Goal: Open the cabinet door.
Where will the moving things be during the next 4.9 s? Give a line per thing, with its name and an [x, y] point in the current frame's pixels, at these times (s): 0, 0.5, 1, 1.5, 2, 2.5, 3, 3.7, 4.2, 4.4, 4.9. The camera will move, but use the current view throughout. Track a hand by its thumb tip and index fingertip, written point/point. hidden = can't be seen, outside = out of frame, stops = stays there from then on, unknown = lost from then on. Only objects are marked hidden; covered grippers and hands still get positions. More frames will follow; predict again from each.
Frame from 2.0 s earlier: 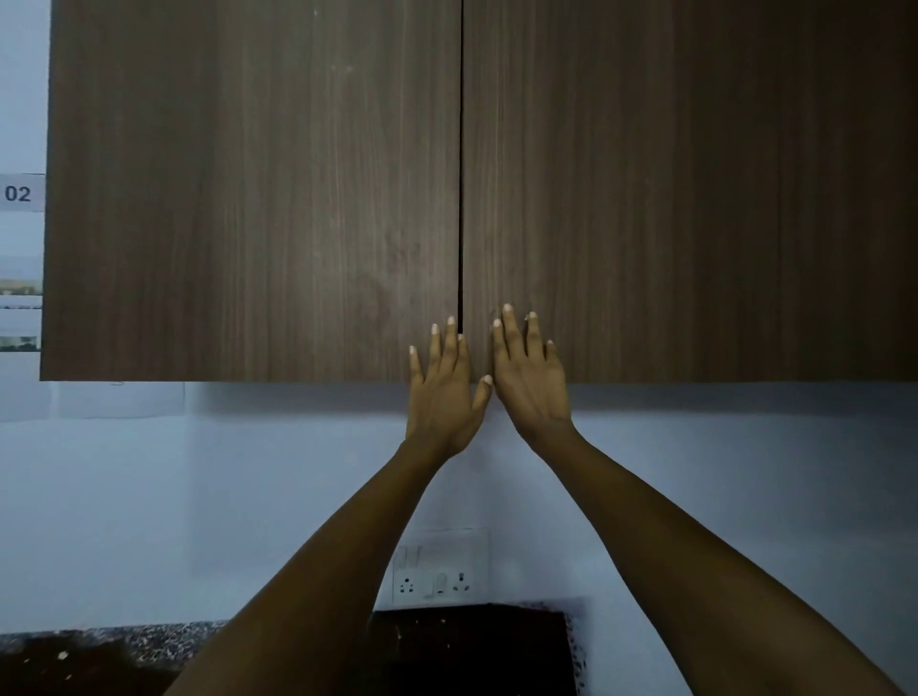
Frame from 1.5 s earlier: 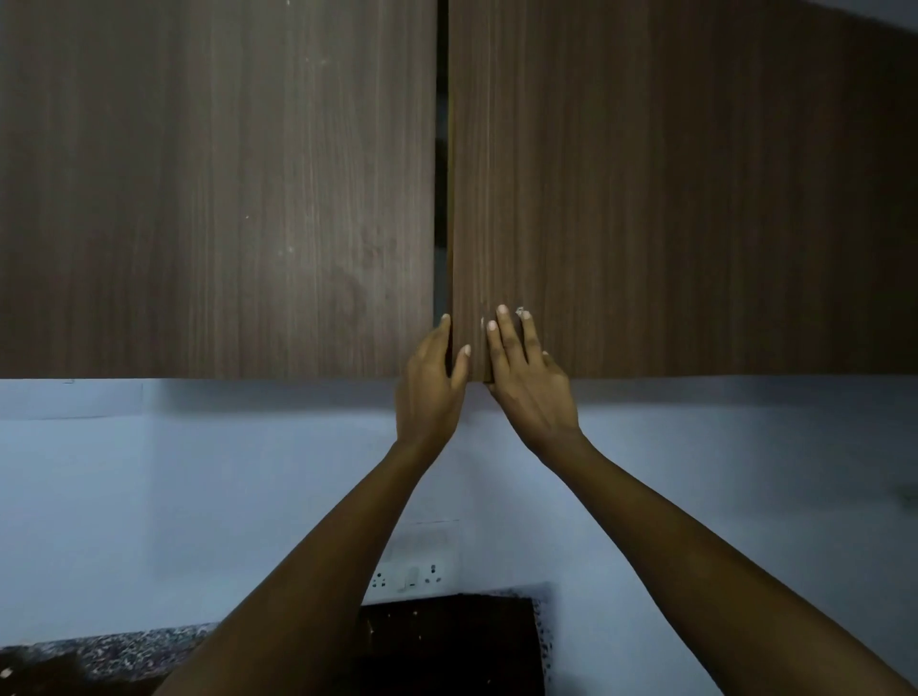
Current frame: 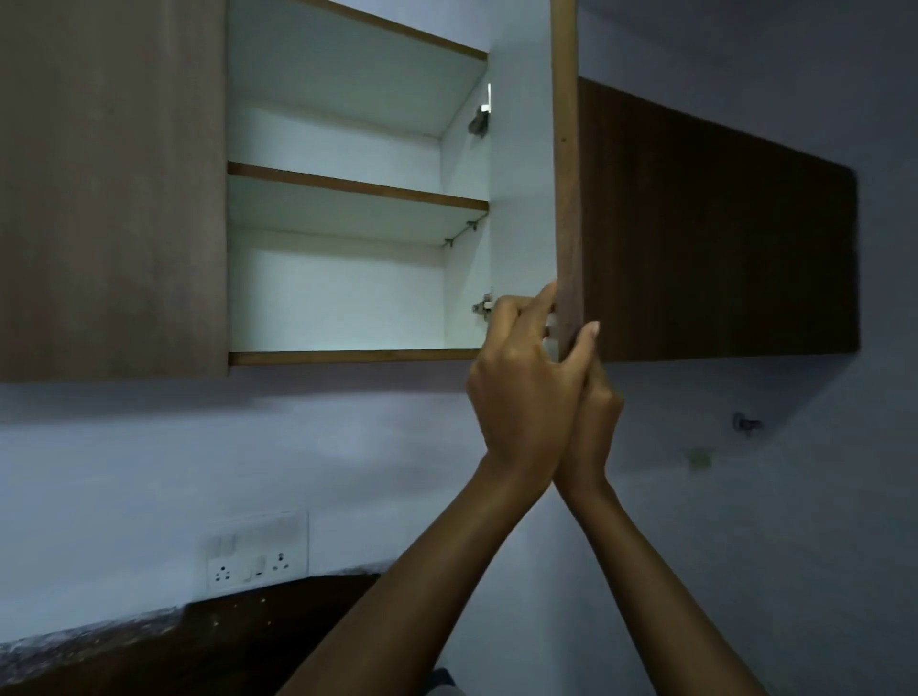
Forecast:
wooden cabinet door with white inside: [536, 172] [639, 187] [630, 191] [600, 213] [600, 213] [600, 213] [600, 213] [600, 213] hidden hidden hidden
wooden cabinet door with white inside: [112, 187] [112, 187] [112, 187] [112, 187] [112, 187] [112, 187] outside outside hidden hidden hidden
left hand: [592, 320]/[555, 281] [781, 340]/[755, 301] [771, 349]/[748, 311] [615, 364]/[615, 353] [235, 386]/[248, 363] [194, 395]/[202, 335] [179, 377]/[187, 328] [141, 382]/[101, 314] outside outside unknown
right hand: [544, 352]/[551, 346] [760, 352]/[753, 369] [748, 360]/[731, 371] [606, 388]/[596, 404] [337, 392]/[345, 358] [218, 362]/[237, 333] [215, 351]/[221, 334] [125, 346]/[154, 324] outside outside unknown

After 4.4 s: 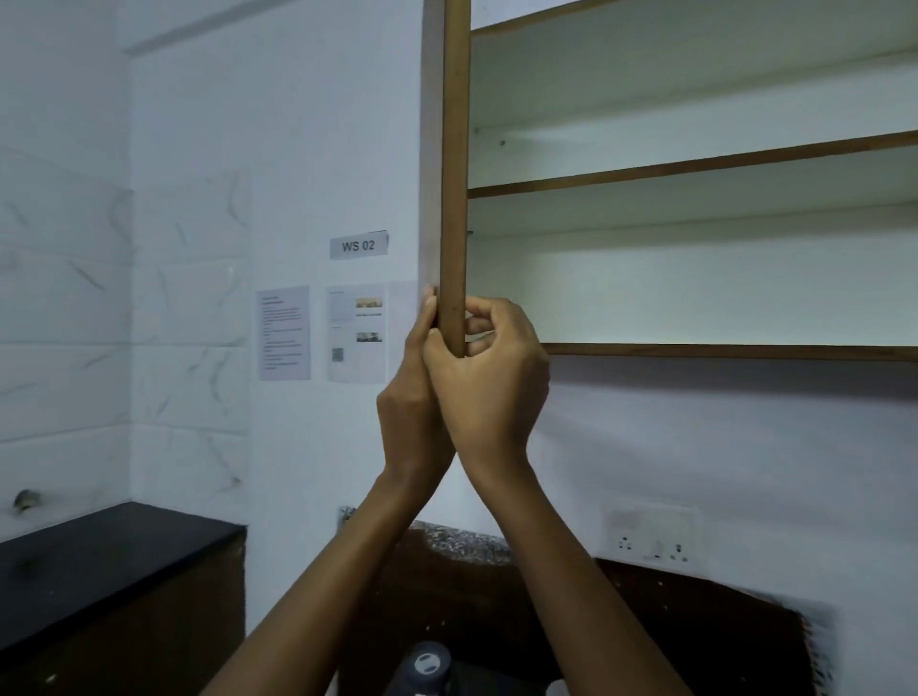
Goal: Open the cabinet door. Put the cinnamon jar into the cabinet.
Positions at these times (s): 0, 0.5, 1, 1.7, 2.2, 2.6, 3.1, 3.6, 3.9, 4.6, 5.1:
wooden cabinet door with white inside: [446, 175] [269, 174] [216, 192] [270, 439] stops
left hand: [468, 344]/[430, 295] [226, 350]/[246, 326] [168, 356]/[153, 320] [229, 388]/[230, 360] outside/[403, 642] outside outside outside outside outside outside
right hand: [435, 320]/[455, 312] [207, 339]/[210, 326] [137, 339]/[174, 311] [221, 412]/[230, 371] outside/[397, 626] outside outside outside outside outside/[457, 668] [470, 695]/[510, 627]

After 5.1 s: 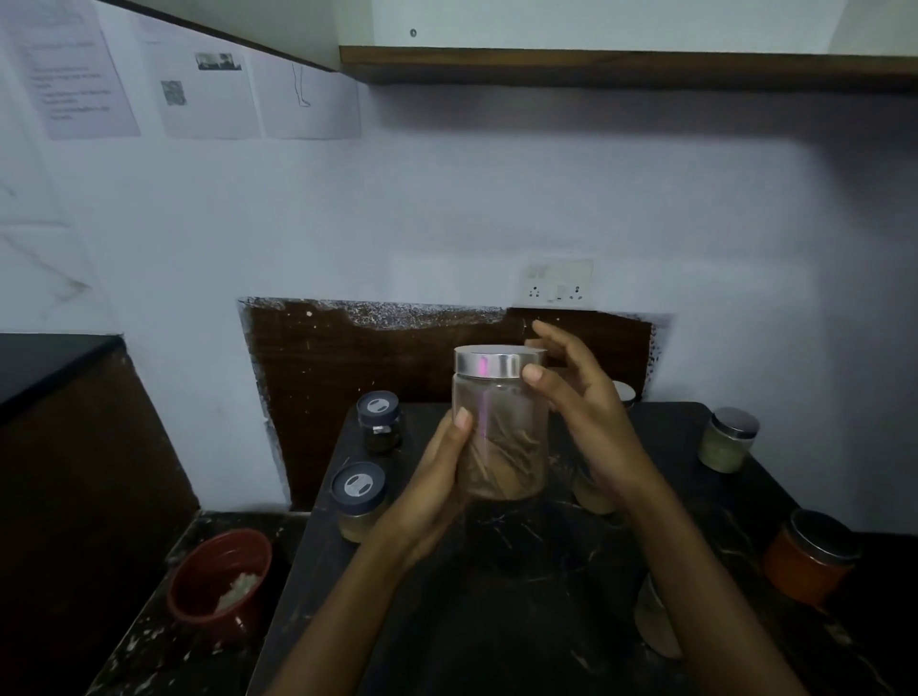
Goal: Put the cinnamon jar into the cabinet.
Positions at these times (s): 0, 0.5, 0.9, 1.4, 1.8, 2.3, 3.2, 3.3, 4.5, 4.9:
glass cinnamon jar with silver lid: [501, 422] [511, 415] [518, 413] [520, 409] [516, 413] [520, 413] [507, 406] [508, 405] outside outside
left hand: [485, 417]/[499, 398] [506, 418]/[498, 394] [478, 402]/[524, 410] [504, 410]/[507, 397] [481, 399]/[511, 399] [496, 406]/[518, 401] [476, 365]/[511, 376] [480, 367]/[511, 372] outside outside
right hand: [515, 368]/[529, 320] [493, 381]/[530, 325] [525, 368]/[528, 328] [493, 374]/[552, 314] [517, 367]/[547, 320] [533, 370]/[545, 322] [504, 377]/[535, 336] [513, 378]/[533, 334] outside outside

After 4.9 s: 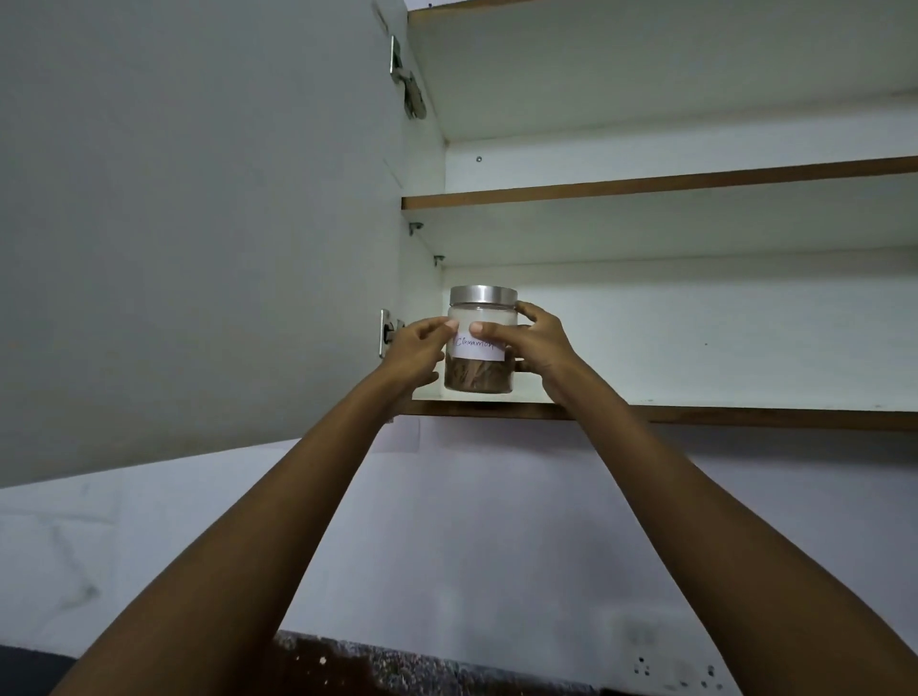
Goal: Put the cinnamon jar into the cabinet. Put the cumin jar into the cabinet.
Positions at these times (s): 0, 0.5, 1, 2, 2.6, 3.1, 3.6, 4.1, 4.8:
glass cinnamon jar with silver lid: [480, 339] [461, 356] [457, 358] stops
left hand: [453, 320]/[453, 322] [427, 320]/[461, 345] [429, 319]/[467, 347] [502, 546]/[518, 533] outside unknown
right hand: [473, 326]/[493, 300] [450, 347]/[467, 329] [445, 351]/[460, 336] [550, 589]/[548, 569] outside unknown

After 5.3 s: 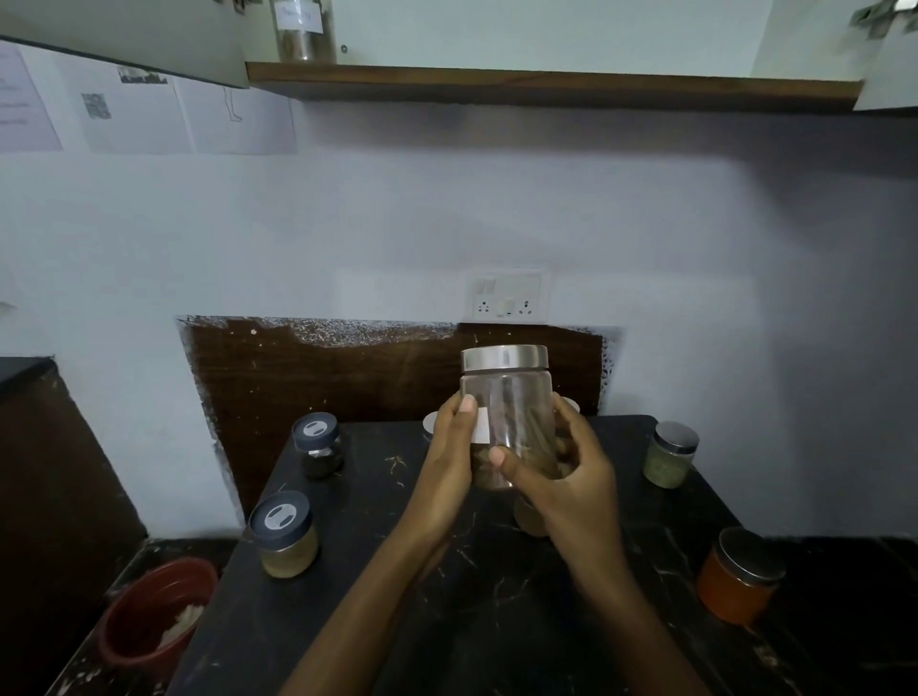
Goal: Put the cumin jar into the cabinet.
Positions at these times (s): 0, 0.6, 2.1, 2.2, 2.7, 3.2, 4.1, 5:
glass spice jar with silver lid and white label: [509, 418] [513, 421] [353, 328] [313, 277] [262, 23] outside outside outside
left hand: [473, 399]/[500, 385] [480, 396]/[515, 396] [389, 335]/[415, 325] [378, 299]/[397, 285] [324, 86]/[342, 77] outside [363, 27]/[349, 8] [335, 36]/[330, 13]
right hand: [489, 452]/[547, 384] [517, 442]/[536, 396] [418, 380]/[433, 329] [394, 338]/[413, 287] [342, 110]/[358, 86] outside [369, 38]/[369, 24] [367, 31]/[405, 4]

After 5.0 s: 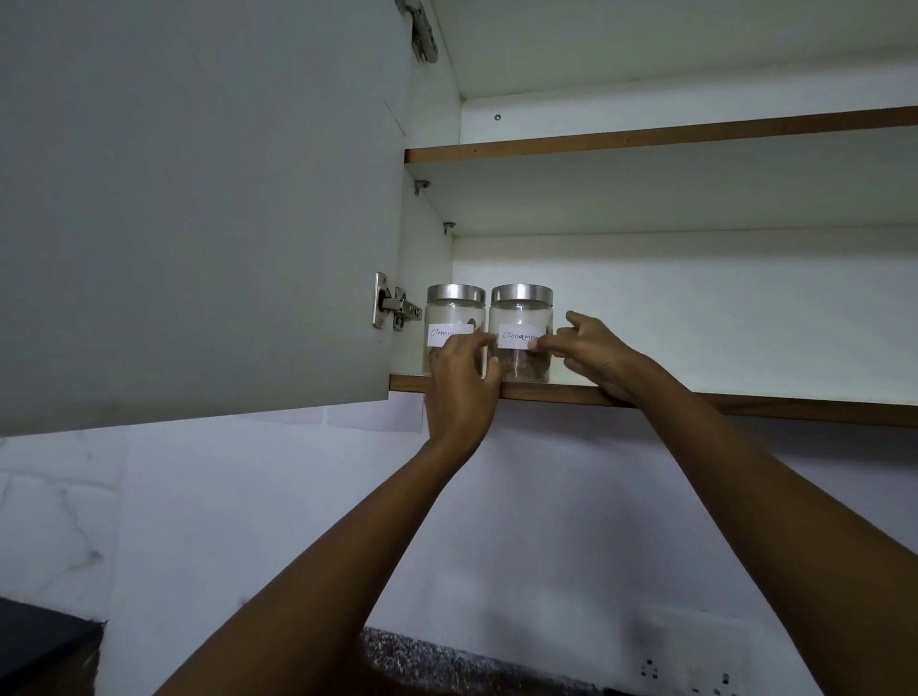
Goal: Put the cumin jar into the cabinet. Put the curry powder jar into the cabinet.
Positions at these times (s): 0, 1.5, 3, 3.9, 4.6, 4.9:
left hand: [493, 356]/[491, 335] outside outside unknown
right hand: [528, 348]/[568, 319] outside unknown

